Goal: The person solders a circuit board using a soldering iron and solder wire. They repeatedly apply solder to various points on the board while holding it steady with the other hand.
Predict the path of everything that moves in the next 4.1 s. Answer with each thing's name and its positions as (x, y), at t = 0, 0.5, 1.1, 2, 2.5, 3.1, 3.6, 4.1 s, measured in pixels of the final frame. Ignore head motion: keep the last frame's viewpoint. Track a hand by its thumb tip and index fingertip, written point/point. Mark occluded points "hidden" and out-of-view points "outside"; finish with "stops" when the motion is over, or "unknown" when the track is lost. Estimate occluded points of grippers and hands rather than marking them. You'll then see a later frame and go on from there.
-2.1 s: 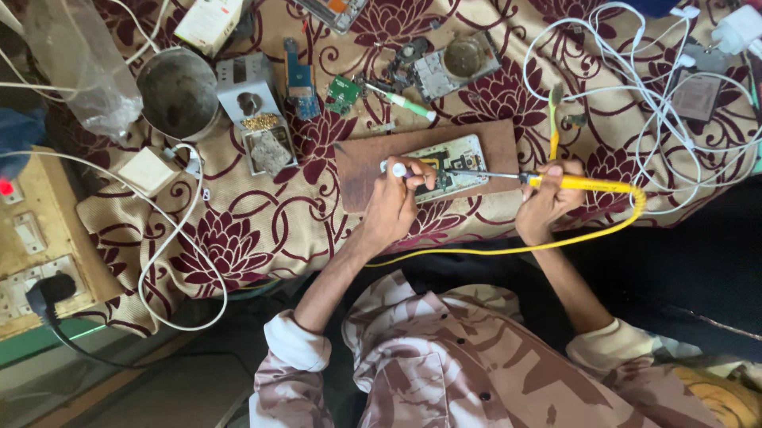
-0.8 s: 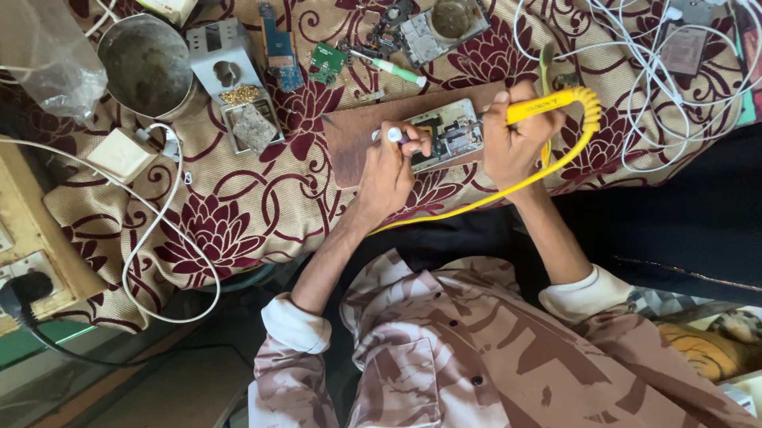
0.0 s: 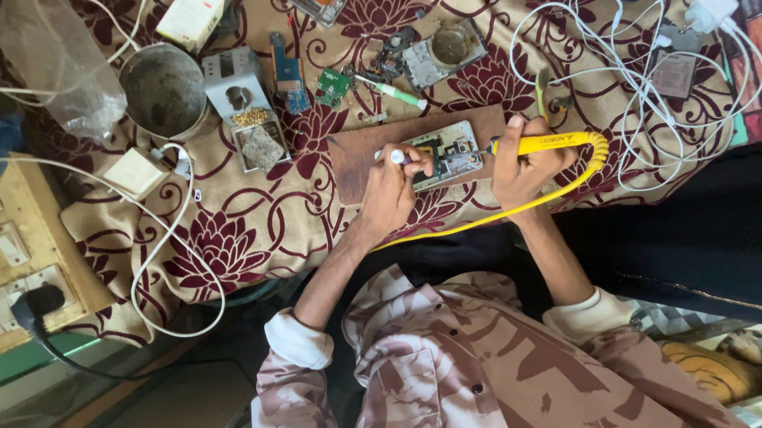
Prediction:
yellow soldering iron: (522, 145) (507, 177) (523, 158) (527, 49) (513, 34) (509, 30) (544, 56) (552, 139)
purple screwdriver with white cap: (404, 159) (400, 160) (403, 164) (398, 148) (398, 151) (400, 148) (393, 146) (390, 154)
left hand: (408, 161)/(412, 156) (403, 161)/(408, 157) (403, 169)/(409, 157) (401, 153)/(406, 147) (399, 157)/(405, 149) (403, 158)/(407, 148) (392, 162)/(401, 145) (392, 156)/(399, 150)
right hand: (513, 122)/(514, 155) (490, 159)/(497, 176) (506, 141)/(509, 159) (518, 23)/(514, 37) (502, 13)/(507, 34) (497, 5)/(503, 31) (523, 44)/(527, 43) (560, 127)/(537, 128)

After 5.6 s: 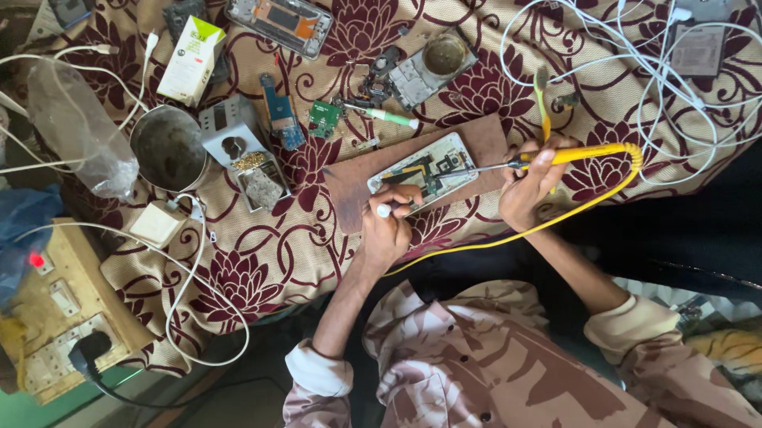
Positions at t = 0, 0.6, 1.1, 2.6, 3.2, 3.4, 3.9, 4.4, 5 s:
yellow soldering iron: (538, 158) (537, 162) (520, 159) (497, 155) (500, 170) (491, 184) (498, 173) (487, 160) (495, 166)
purple screwdriver with white cap: (391, 206) (392, 204) (397, 201) stops
right hand: (550, 151)/(552, 136) (539, 152)/(542, 148) (499, 153)/(510, 152) (464, 151)/(491, 135) (476, 154)/(491, 156) (467, 163)/(483, 181) (470, 172)/(491, 166) (463, 157)/(481, 162) (470, 150)/(489, 173)

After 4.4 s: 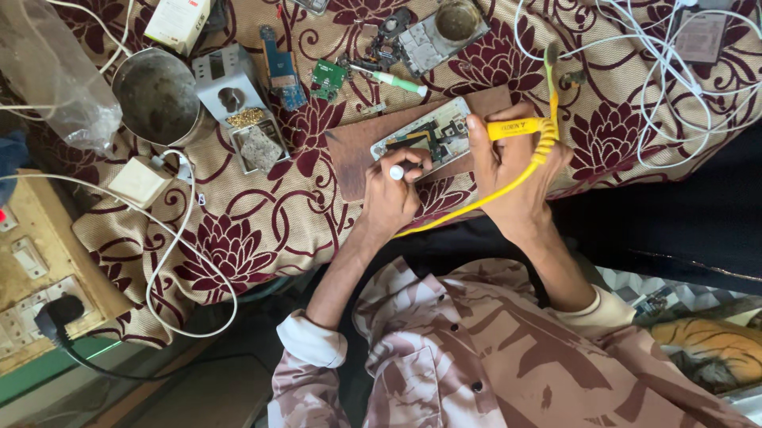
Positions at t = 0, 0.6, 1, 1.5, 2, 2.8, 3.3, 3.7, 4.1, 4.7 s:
yellow soldering iron: (498, 130) (507, 134) (509, 122) (520, 139) (600, 107) (570, 73) (574, 73) (576, 74) (588, 84) (581, 94)
purple screwdriver with white cap: (404, 169) (404, 170) (405, 169) (404, 169) (408, 184) (369, 173) (350, 169) (375, 185) (369, 190) (359, 199)
left hand: (411, 166)/(410, 157) (413, 164)/(411, 157) (411, 166)/(409, 157) (412, 163)/(411, 156) (416, 186)/(423, 187) (362, 184)/(384, 151) (372, 140)/(402, 126) (370, 120)/(401, 98) (371, 160)/(389, 138) (341, 214)/(368, 192)
right hand: (473, 126)/(490, 132) (483, 117)/(500, 142) (479, 120)/(506, 118) (505, 132)/(518, 135) (625, 97)/(612, 103) (585, 58)/(581, 72) (597, 50)/(583, 76) (604, 49)/(579, 80) (619, 57)/(594, 95) (619, 73)/(586, 98)

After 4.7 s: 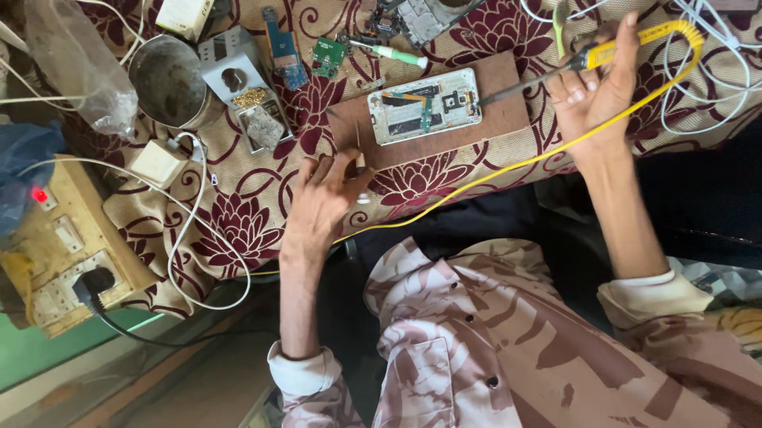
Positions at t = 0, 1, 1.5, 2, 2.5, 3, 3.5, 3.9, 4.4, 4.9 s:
yellow soldering iron: (595, 56) (564, 101) (555, 85) (550, 89) (541, 100) (541, 102) (547, 98) (544, 92) (522, 58) (499, 89)
purple screwdriver with white cap: (362, 176) (395, 119) (381, 104) (387, 111) (390, 115) (394, 112) (399, 107) stops
left hand: (345, 191)/(371, 168) (399, 119)/(406, 106) (389, 103)/(402, 101) (387, 112)/(405, 109) (394, 115)/(405, 111) (393, 119)/(408, 105) (394, 113)/(412, 104) (391, 108)/(407, 98) (396, 112)/(405, 95) (398, 110)/(412, 99)
right hand: (636, 28)/(601, 61) (602, 75)/(575, 90) (592, 65)/(578, 69) (599, 72)/(568, 79) (575, 83)/(554, 87) (578, 80)/(564, 72) (589, 76)/(579, 57) (587, 67)/(573, 60) (510, 34)/(517, 56) (461, 68)/(494, 91)

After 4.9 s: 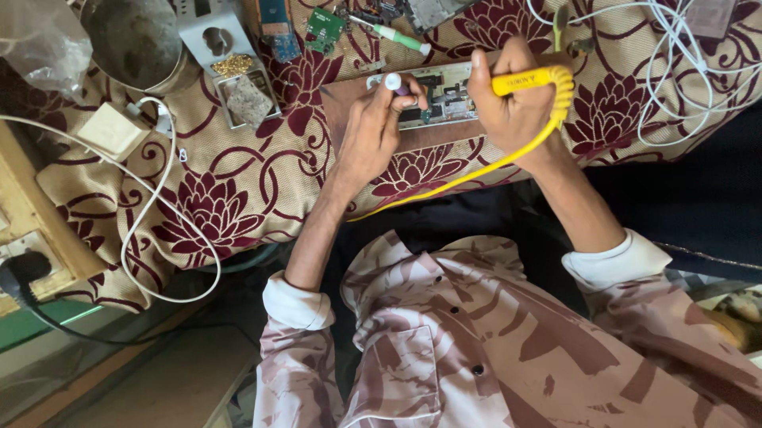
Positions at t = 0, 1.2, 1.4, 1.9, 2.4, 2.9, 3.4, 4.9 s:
yellow soldering iron: (507, 84) (520, 69) (519, 78) (524, 70) (517, 86) (534, 87) (585, 74) outside
right hand: (471, 58)/(501, 86) (499, 47)/(516, 84) (496, 54)/(511, 93) (501, 49)/(512, 87) (497, 65)/(513, 105) (537, 67)/(529, 98) (635, 68)/(586, 100) outside

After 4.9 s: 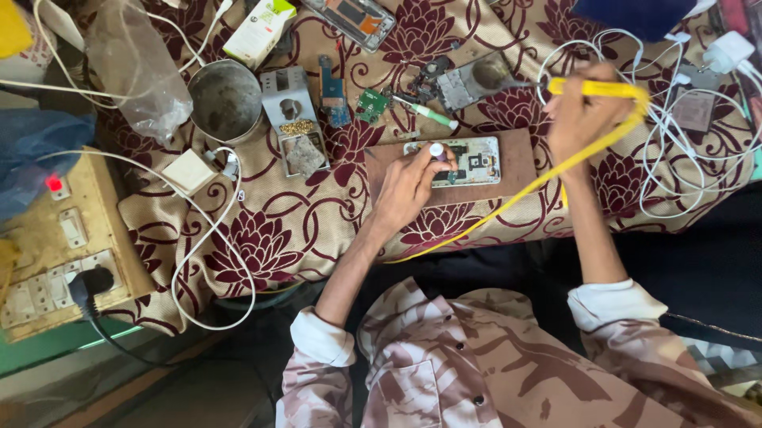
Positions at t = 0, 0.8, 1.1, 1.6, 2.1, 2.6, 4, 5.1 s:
yellow soldering iron: (567, 87) (553, 175) (545, 180) (541, 181) (543, 183) (532, 155) (520, 151) (535, 139)
purple screwdriver with white cap: (441, 155) (426, 157) (425, 159) (427, 162) (432, 165) (442, 166) (445, 163) (432, 157)
left hand: (436, 164)/(448, 153) (421, 166)/(438, 155) (424, 164)/(437, 156) (429, 164)/(439, 159) (430, 167)/(442, 164) (438, 170)/(449, 167) (436, 168)/(451, 161) (433, 162)/(444, 161)
right hand: (579, 65)/(575, 80) (574, 166)/(556, 164) (562, 174)/(545, 173) (550, 174)/(536, 176) (550, 172)/(540, 178) (514, 143)/(526, 156) (504, 137)/(513, 158) (514, 124)/(525, 146)

